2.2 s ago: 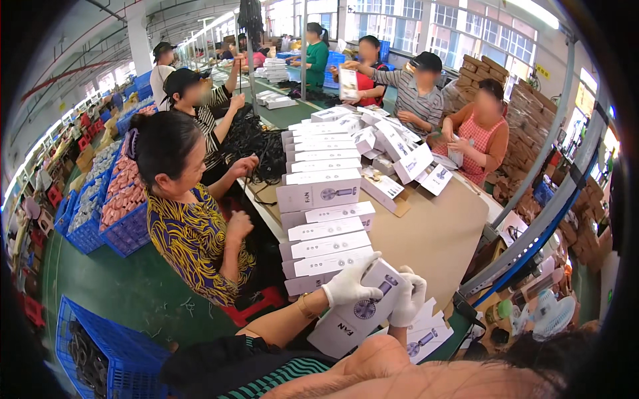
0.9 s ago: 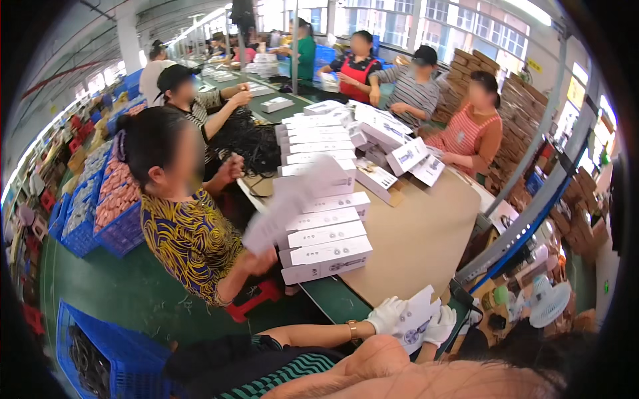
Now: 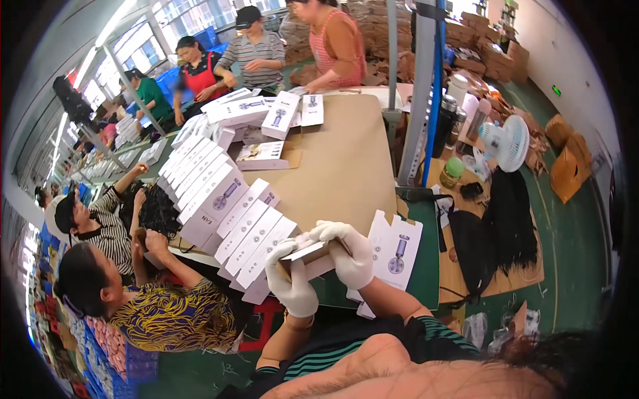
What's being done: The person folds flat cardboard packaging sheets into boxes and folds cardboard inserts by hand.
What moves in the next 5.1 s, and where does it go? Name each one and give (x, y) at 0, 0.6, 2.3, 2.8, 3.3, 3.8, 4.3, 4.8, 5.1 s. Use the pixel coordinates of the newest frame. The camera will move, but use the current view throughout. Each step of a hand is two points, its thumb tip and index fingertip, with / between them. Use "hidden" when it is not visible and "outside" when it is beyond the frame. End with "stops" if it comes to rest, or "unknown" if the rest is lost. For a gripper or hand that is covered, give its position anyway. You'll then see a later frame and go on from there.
white fan box: (315, 259) (316, 288) (287, 265) stops
white fan box: (392, 257) (392, 257) (380, 253) (380, 261) (383, 242) (382, 249) (384, 264) (353, 226) (345, 246)
left hand: (300, 260)/(291, 244) (296, 259)/(290, 257) (381, 243)/(342, 216) (377, 256)/(359, 236) (380, 260)/(366, 239) (379, 265)/(362, 241) (379, 265)/(361, 240) (359, 241)/(336, 210) (347, 252)/(336, 233)
right hand: (334, 241)/(324, 233) (317, 251)/(311, 244) (384, 206)/(387, 206) (392, 232)/(391, 228) (394, 232)/(398, 228) (398, 236)/(399, 234) (399, 232)/(405, 231) (373, 214)/(386, 171) (376, 226)/(373, 218)

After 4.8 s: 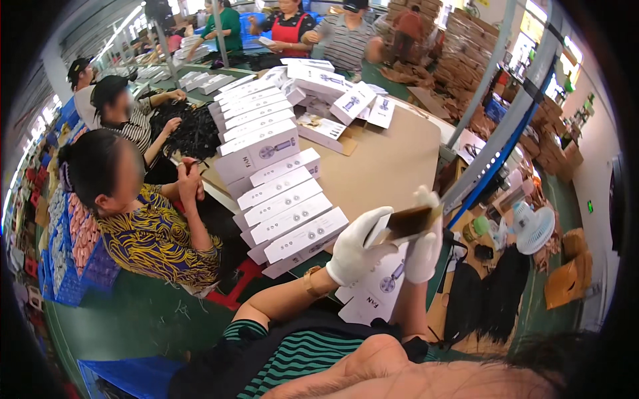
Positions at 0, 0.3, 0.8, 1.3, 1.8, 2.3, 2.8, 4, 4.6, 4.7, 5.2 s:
white fan box: (399, 234) (386, 249) (362, 278) (374, 263) (368, 275) (308, 234) (295, 189) stops
white fan box: (377, 284) (377, 284) (377, 284) (377, 284) (377, 284) (377, 284) (385, 278) (241, 315) (308, 266) (309, 265) (281, 237)
left hand: (392, 250)/(387, 213) (383, 254)/(385, 234) (367, 253)/(359, 246) (373, 267)/(366, 221) (370, 286)/(370, 247) (334, 241)/(333, 211) (390, 281)/(381, 244) (362, 247)/(355, 239) (349, 255)/(352, 235) (350, 247)/(355, 232) (323, 210)/(326, 197)
right hand: (425, 232)/(445, 201) (416, 243)/(420, 235) (394, 255)/(392, 240) (425, 232)/(423, 224) (406, 265)/(417, 252) (400, 263)/(413, 250) (420, 252)/(425, 253) (385, 243)/(376, 235) (380, 236)/(385, 226) (377, 243)/(381, 232) (400, 263)/(412, 250)

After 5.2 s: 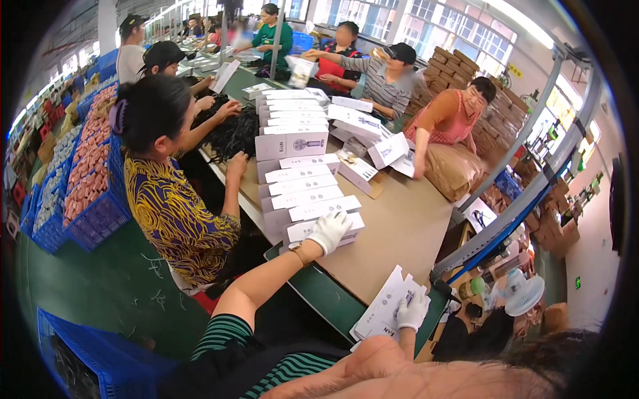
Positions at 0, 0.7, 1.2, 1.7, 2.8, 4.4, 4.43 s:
white fan box: (324, 231) (319, 213) stops
white fan box: (389, 307) (395, 312) (433, 274) (405, 272) (335, 235) (328, 232) (328, 232)
white fan box: hidden hidden (396, 315) (396, 315) (396, 315) (400, 278) (398, 277)
left hand: (343, 234)/(348, 223) (385, 315)/(383, 284) (402, 289)/(401, 257) (398, 300)/(407, 279) (342, 236)/(352, 224) (393, 297)/(398, 275) (389, 293)/(391, 270)
right hand: (400, 302)/(413, 292) (412, 288)/(421, 288) (442, 271)/(458, 246) (421, 272)/(430, 257) (405, 303)/(422, 293) (410, 274)/(424, 255) (407, 275)/(425, 253)

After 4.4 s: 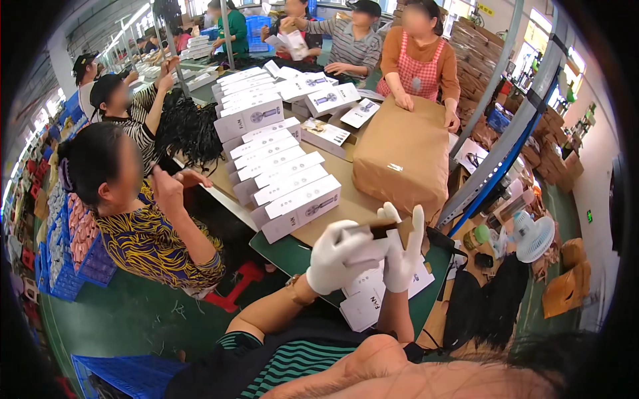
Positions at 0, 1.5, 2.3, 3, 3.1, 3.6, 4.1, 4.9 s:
white fan box: (369, 249) (175, 165) stops
white fan box: (374, 297) (388, 278) (375, 253) (349, 282) (349, 271) (325, 216) stops
white fan box: hidden hidden (390, 300) (390, 300) (390, 300) (385, 293) (388, 259) (378, 269)
left hand: (373, 263)/(368, 238) (395, 280)/(381, 234) (388, 276)/(392, 254) (360, 259)/(354, 222) (359, 256)/(353, 214) (378, 294)/(383, 264) (389, 274)/(364, 225) (366, 281)/(346, 223)
right hand: (390, 240)/(407, 210) (418, 253)/(424, 257) (409, 245)/(415, 234) (388, 254)/(386, 244) (396, 242)/(397, 232) (408, 270)/(423, 264) (403, 245)/(413, 249) (379, 259)/(387, 254)

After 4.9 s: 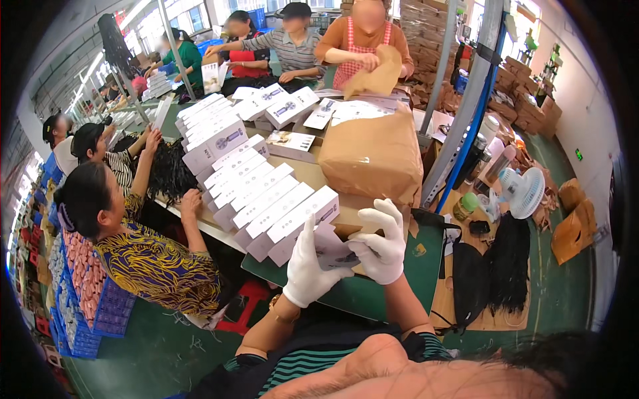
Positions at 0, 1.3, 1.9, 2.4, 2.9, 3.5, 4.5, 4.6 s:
white fan box: (336, 249) (284, 298) (269, 268) (313, 281) (330, 251) (303, 241) (302, 247) (302, 247)
left hand: (347, 270)/(311, 217) (292, 296)/(285, 268) (272, 274)/(252, 258) (312, 253)/(308, 244) (337, 240)/(327, 209) (329, 240)/(328, 217) (359, 260)/(358, 252) (359, 260)/(358, 252)
right hand: (349, 244)/(357, 238) (318, 284)/(322, 267) (297, 263)/(283, 245) (327, 249)/(325, 231) (360, 210)/(359, 202) (344, 166)/(349, 154) (364, 114)/(364, 122) (365, 114)/(364, 122)

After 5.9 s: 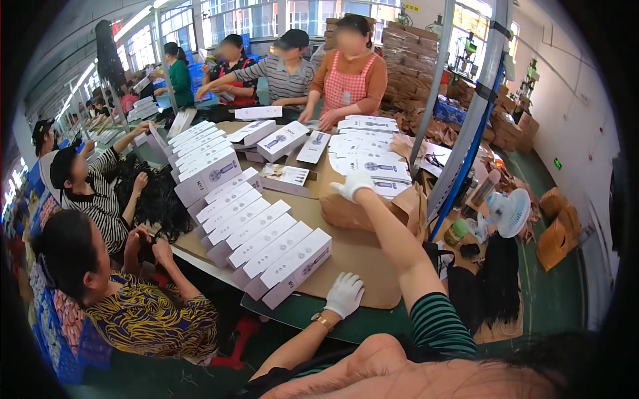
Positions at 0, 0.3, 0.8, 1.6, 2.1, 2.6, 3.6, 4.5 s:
white fan box: (297, 264) (297, 264) (297, 264) (297, 264) (297, 264) (317, 278) (296, 264) (295, 264)
brown paper wrapping: (364, 211) (373, 208) (381, 206) (379, 216) (380, 231) (376, 229) stops
left hand: (363, 289)/(361, 285) (363, 289)/(361, 285) (366, 289)/(364, 284) (362, 289)/(361, 285) (365, 288)/(363, 285) (360, 287)/(360, 282) (332, 276)/(332, 275) (332, 276)/(331, 278)
right hand: (331, 187)/(350, 178) (307, 184)/(328, 176) (321, 190)/(338, 175) (315, 192)/(318, 192) (338, 220)/(335, 226) (335, 229)/(337, 235) (335, 229)/(337, 234) (340, 231)/(337, 233)

